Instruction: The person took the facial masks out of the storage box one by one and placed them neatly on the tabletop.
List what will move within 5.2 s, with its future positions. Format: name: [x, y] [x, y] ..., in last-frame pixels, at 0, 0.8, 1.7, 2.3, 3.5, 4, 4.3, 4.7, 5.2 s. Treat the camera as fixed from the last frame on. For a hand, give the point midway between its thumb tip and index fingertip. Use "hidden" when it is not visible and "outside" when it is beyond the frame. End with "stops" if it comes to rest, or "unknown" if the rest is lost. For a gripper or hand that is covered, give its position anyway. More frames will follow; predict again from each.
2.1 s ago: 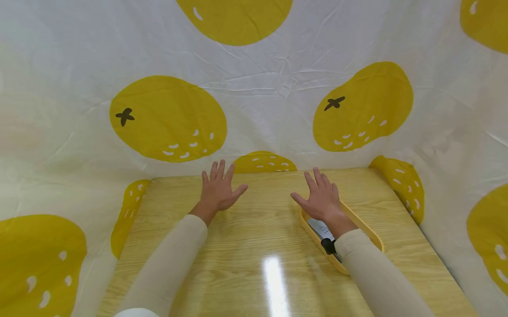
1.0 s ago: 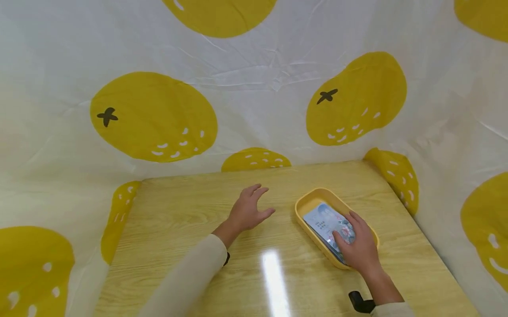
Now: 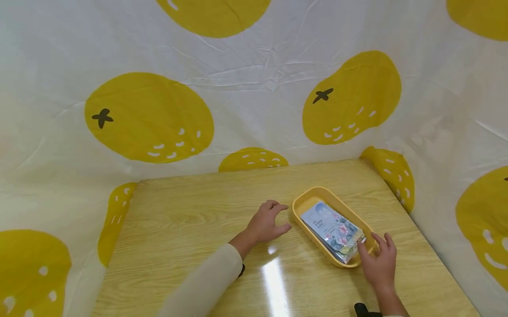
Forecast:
left hand: [289, 218] [303, 222] [314, 224] [318, 227] [320, 230] [320, 227] [322, 233] [321, 231] [319, 225]
right hand: [369, 241] [367, 246] [369, 247] stops

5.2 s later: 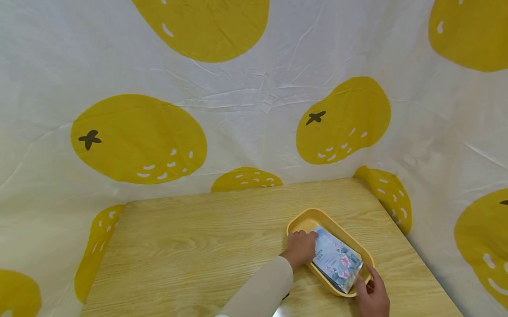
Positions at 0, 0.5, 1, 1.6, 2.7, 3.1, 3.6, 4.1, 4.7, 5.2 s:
blue facial mask packet with pink flowers: [335, 258] [334, 257] [329, 257] [319, 250] [280, 218] [260, 213] [235, 214] [223, 214] [219, 212] [215, 208]
left hand: [315, 247] [315, 246] [314, 239] [309, 238] [269, 213] [248, 211] [223, 215] [212, 216] [207, 218] [201, 215]

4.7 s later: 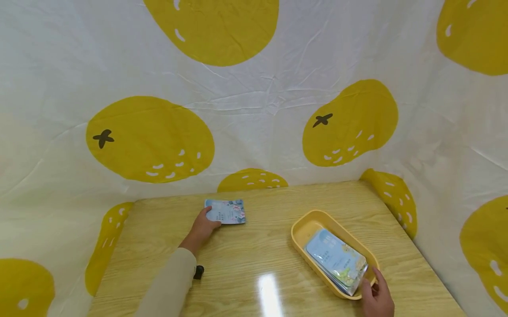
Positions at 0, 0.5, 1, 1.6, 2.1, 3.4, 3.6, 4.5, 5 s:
blue facial mask packet with pink flowers: [225, 211] [220, 207] [219, 205] stops
left hand: [213, 216] [207, 214] [203, 213] [200, 213] [197, 214] [282, 216] [296, 221] [320, 240] [322, 245]

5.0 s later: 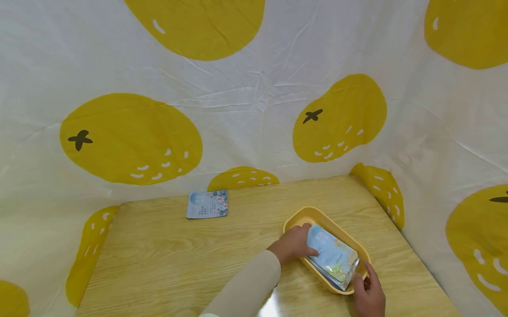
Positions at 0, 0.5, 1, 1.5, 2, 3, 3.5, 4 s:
blue facial mask packet with yellow flowers: [329, 254] [330, 254] [330, 253] [329, 253] [329, 252] [323, 251] [320, 248] [315, 243]
left hand: [315, 242] [313, 246] [311, 248] [310, 245] [307, 238] [308, 239] [308, 238] [307, 233]

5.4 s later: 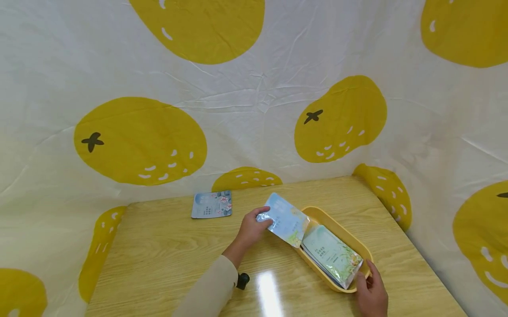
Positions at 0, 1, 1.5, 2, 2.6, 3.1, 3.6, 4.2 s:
blue facial mask packet with yellow flowers: [283, 219] [260, 208] [255, 207] [252, 208] [250, 206] [250, 203] stops
left hand: [271, 215] [248, 209] [244, 211] [241, 214] [238, 212] stops

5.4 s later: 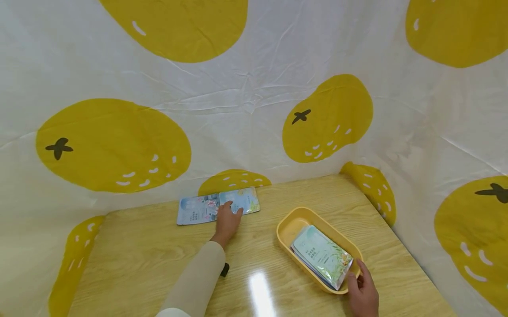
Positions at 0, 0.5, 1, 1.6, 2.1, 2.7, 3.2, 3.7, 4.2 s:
left hand: [236, 207] [249, 204] [271, 205] [299, 224] [308, 240] [304, 247] [301, 248] [297, 245] [299, 240]

